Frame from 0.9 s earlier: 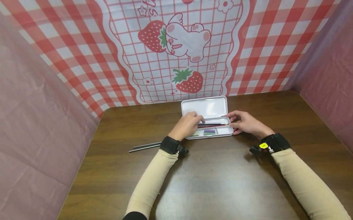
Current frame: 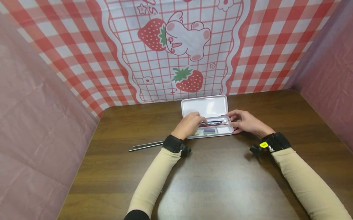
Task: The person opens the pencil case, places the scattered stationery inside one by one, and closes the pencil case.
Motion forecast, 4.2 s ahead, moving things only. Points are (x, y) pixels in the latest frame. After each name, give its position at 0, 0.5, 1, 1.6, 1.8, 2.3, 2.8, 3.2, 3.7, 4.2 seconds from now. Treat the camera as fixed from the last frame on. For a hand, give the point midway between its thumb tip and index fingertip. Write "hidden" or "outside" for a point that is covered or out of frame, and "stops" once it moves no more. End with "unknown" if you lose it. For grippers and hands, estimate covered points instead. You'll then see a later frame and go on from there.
left hand: (206, 123) (206, 123) (207, 118) (201, 119) (196, 121) (190, 125) (180, 129) (170, 129) (164, 129) (158, 138)

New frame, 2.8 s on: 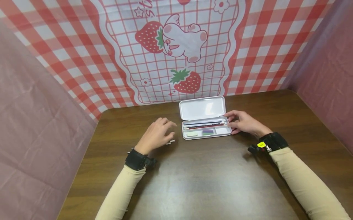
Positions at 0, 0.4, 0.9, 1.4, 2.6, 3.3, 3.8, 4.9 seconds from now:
dark striped pencil with white end: (172, 141) (172, 141) (172, 141) (172, 141) (154, 142) (154, 141) (154, 140) (153, 126)
left hand: (178, 130) (169, 130) (162, 130) (156, 139) (155, 143) (156, 141) (156, 140) (153, 128)

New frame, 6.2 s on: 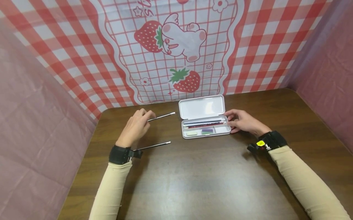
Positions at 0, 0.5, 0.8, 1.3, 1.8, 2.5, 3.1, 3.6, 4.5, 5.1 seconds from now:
dark striped pencil with white end: (154, 119) (161, 119) (166, 119) (175, 118) (184, 119) (201, 120) (207, 123) stops
left hand: (154, 120) (162, 120) (167, 119) (175, 119) (183, 119) (197, 121) (205, 123) (205, 123) (206, 121) (198, 126)

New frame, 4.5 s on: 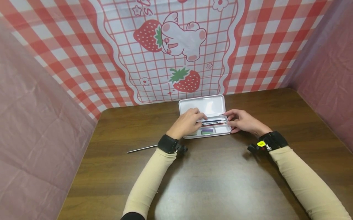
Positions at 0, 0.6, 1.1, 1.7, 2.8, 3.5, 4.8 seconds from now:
left hand: (206, 121) (198, 126) (186, 129) (173, 133) (159, 141) stops

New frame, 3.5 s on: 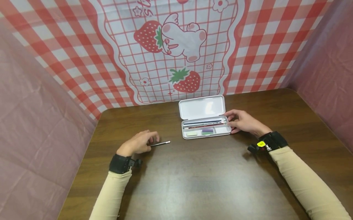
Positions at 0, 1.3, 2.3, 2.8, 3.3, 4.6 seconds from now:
dark striped pencil with white end: (151, 145) (152, 143) (147, 128) (148, 128) (150, 122) (175, 121)
left hand: (158, 145) (158, 142) (157, 126) (158, 126) (159, 121) (184, 120)

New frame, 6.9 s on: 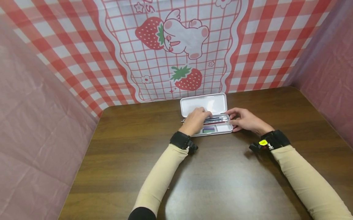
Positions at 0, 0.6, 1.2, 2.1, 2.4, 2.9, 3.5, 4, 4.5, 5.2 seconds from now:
left hand: (210, 119) (213, 118) (215, 118) (212, 120) (206, 122) (191, 126) stops
right hand: (230, 118) (230, 118) (230, 118) (230, 118) (229, 118) (230, 118) (230, 118) (229, 118) (230, 118) (230, 92)

